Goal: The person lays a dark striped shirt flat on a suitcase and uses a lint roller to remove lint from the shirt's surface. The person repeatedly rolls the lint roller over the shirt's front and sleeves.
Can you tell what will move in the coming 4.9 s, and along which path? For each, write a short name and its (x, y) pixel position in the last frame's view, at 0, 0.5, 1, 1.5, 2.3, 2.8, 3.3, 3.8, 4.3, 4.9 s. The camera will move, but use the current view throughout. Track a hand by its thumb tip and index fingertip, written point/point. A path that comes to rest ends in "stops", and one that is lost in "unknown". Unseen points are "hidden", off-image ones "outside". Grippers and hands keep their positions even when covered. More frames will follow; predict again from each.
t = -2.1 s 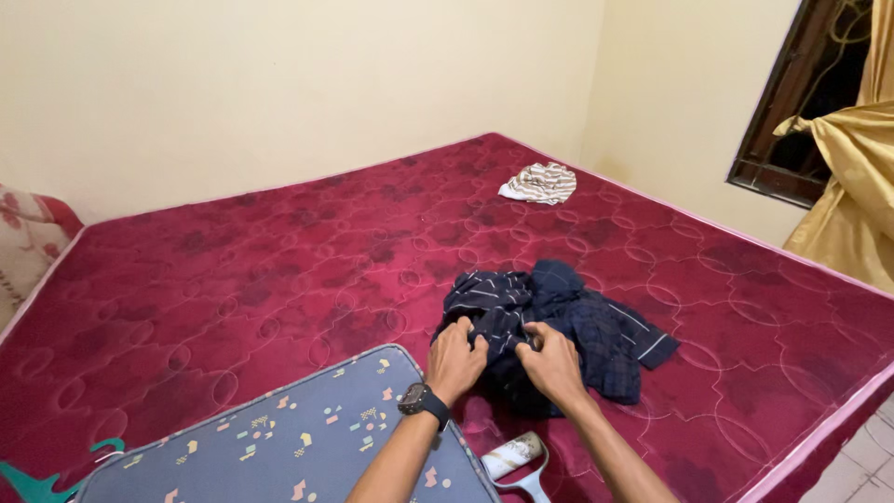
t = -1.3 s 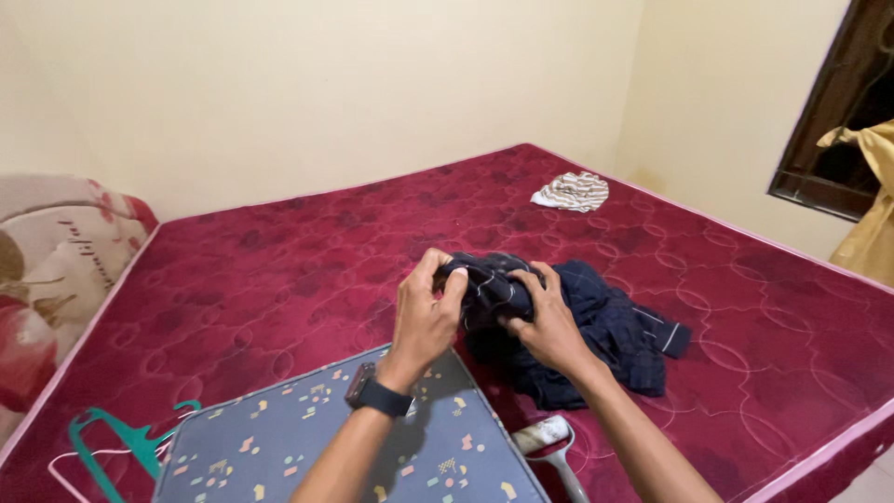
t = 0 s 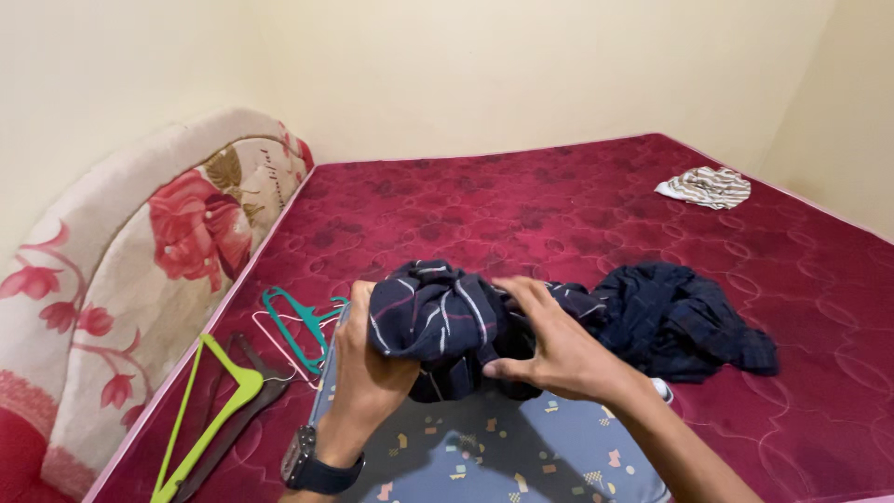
dark navy striped button-up shirt: (450, 328) (430, 345) (431, 372) (421, 376) (446, 407) (448, 464) (470, 452) (463, 449) (455, 423) (460, 398)
left hand: (417, 326)/(393, 299) (348, 357)/(348, 317) (381, 371)/(361, 357) (329, 343)/(329, 334) (327, 388)/(349, 367) (271, 474)/(311, 417) (304, 391)/(320, 350) (303, 374)/(298, 373) (305, 337)/(302, 320) (361, 327)/(339, 341)
right hand: (486, 369)/(492, 283) (537, 297)/(521, 281) (484, 272)/(483, 276) (542, 308)/(548, 307) (590, 324)/(562, 324) (619, 407)/(563, 380) (597, 344)/(566, 330) (580, 326)/(557, 306) (579, 313)/(563, 288) (544, 307)/(547, 308)

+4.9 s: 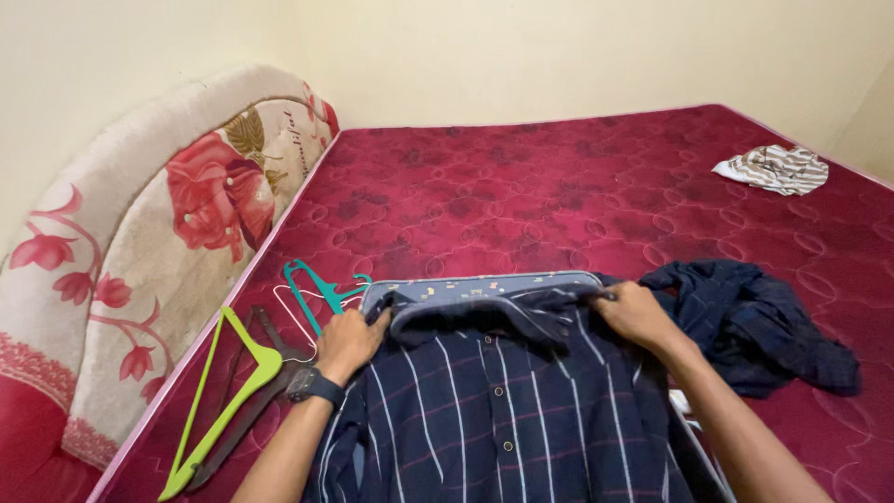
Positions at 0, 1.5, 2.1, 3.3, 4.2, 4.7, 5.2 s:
dark navy striped button-up shirt: (496, 398) (487, 379) (483, 357) (483, 365) (484, 360) (481, 369) (499, 373)
crumpled dark blue plaid garment: (747, 326) (747, 326) (747, 326) (747, 326) (726, 300) (716, 318) (716, 318)
left hand: (389, 315)/(364, 328) (421, 292)/(415, 284) (429, 266)/(421, 249) (412, 315)/(396, 289) (481, 323)/(469, 290) (414, 311)/(408, 291) (413, 322)/(401, 296)
right hand: (595, 301)/(596, 301) (527, 289)/(528, 290) (535, 249)/(541, 248) (565, 284)/(555, 273) (669, 274)/(682, 252) (585, 329)/(587, 326) (605, 284)/(606, 271)

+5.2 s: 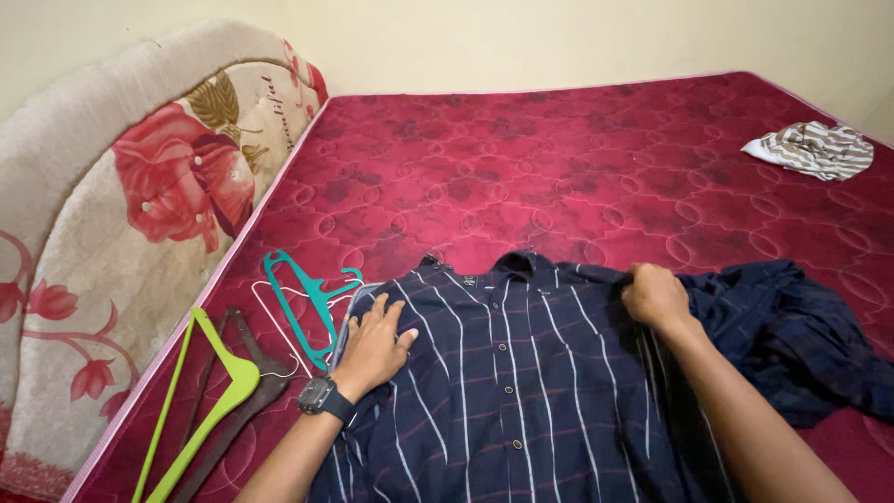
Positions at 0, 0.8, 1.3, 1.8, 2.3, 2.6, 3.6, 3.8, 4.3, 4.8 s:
left hand: (412, 334)/(398, 302) (358, 315)/(355, 291) (347, 346)/(333, 363) (331, 337)/(324, 349) (319, 336)/(295, 335) (323, 324)/(318, 336) (272, 341)/(274, 352) (251, 326)/(257, 313) (359, 356)/(325, 383) (387, 467)/(364, 474)
right hand: (632, 289)/(634, 273) (611, 308)/(601, 282) (597, 316)/(589, 295) (594, 318)/(588, 295) (594, 315)/(588, 295) (538, 315)/(533, 293) (414, 396)/(415, 335) (413, 396)/(416, 334) (411, 393)/(413, 331) (404, 385)/(412, 325)

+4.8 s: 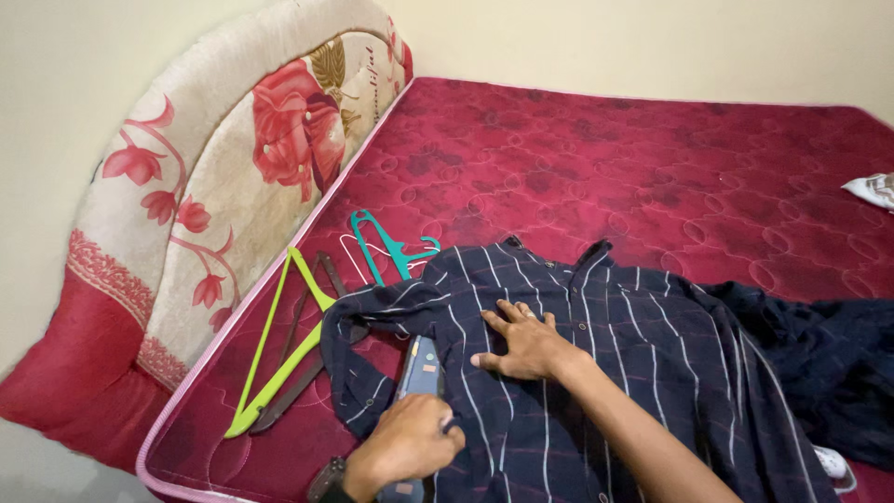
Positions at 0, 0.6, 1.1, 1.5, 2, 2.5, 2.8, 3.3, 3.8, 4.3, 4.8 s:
dark navy striped button-up shirt: (587, 384) (593, 400) (593, 394) (590, 397) (577, 393) (579, 412) (577, 416) (572, 417) (569, 404) (570, 401) (568, 415)
left hand: (459, 431)/(435, 434) (457, 494)/outside (413, 490)/(402, 490) outside outside outside/(412, 478) outside/(525, 467) outside/(564, 492) outside outside outside
right hand: (476, 363)/(487, 310) (455, 347)/(451, 316) (427, 320)/(434, 313) (420, 310)/(427, 307) (413, 306)/(423, 306) (497, 327)/(500, 314) (585, 377)/(596, 342) (660, 387)/(664, 360) (788, 397)/(784, 381) (829, 371)/(830, 347) (708, 371)/(715, 375)

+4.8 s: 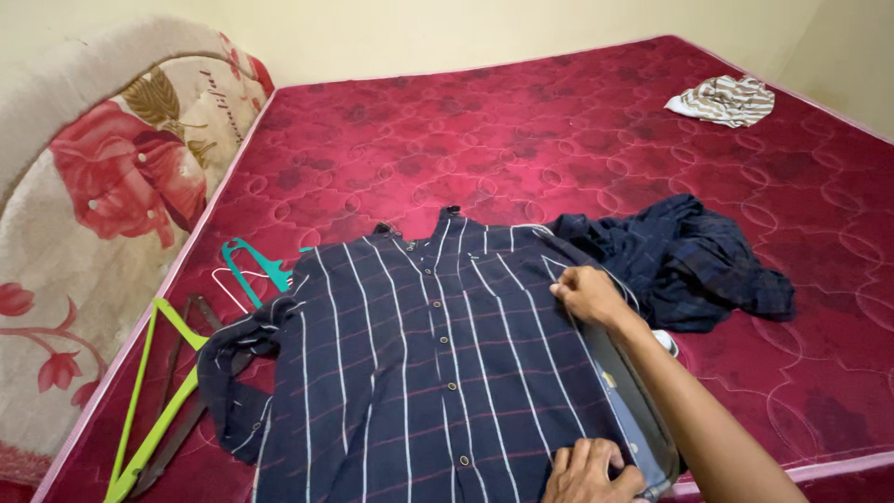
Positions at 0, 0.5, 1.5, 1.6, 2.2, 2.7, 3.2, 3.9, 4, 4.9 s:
dark navy striped button-up shirt: (447, 363) (450, 361) (452, 363) (457, 364) (458, 363) (455, 369) (462, 365) (459, 376) (460, 378) (462, 370)
left hand: (637, 497)/(626, 488) (511, 460)/(496, 419) (476, 497)/(440, 418) (469, 489)/(445, 419) (439, 501)/(395, 434) (358, 479)/(343, 461) (313, 488)/(279, 491) (287, 500)/outside outside outside
right hand: (552, 289)/(561, 290) (554, 320)/(593, 331) (613, 415)/(603, 368) (637, 417)/(614, 374) (661, 465)/(635, 423) (600, 428)/(641, 430) (633, 455)/(656, 448) (654, 480)/(686, 479) (667, 497)/(699, 487) (661, 469)/(689, 468)

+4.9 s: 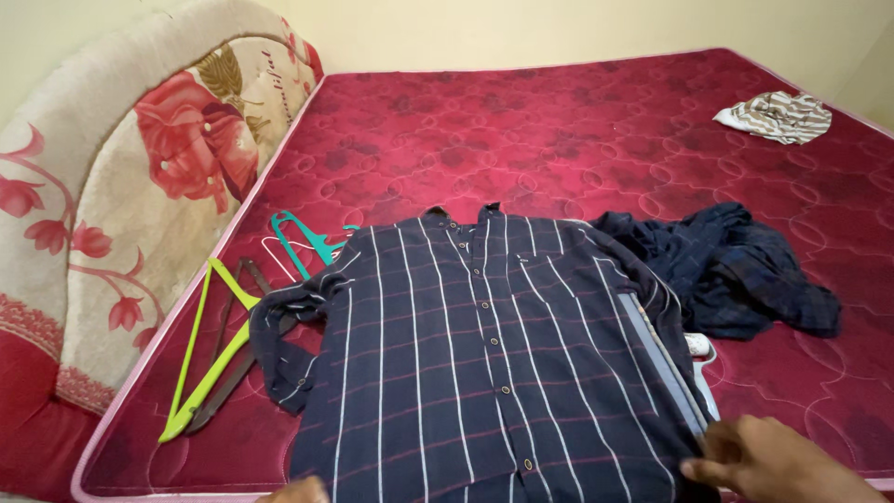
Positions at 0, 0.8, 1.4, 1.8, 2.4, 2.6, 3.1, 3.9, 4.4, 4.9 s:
dark navy striped button-up shirt: (497, 359) (497, 361) (492, 355) (492, 355) (493, 359) (496, 360) (493, 353) (474, 339) stops
left hand: (333, 495)/outside (374, 499)/outside (492, 488)/(478, 500) unknown
right hand: (692, 475)/(720, 477) (674, 494)/(691, 487) (553, 490)/(561, 487) (546, 488)/(552, 481) (547, 487)/(550, 475) (556, 484)/(557, 471) (606, 377)/(607, 365) (638, 256)/(640, 254) (625, 227)/(628, 219) (569, 241)/(569, 238)

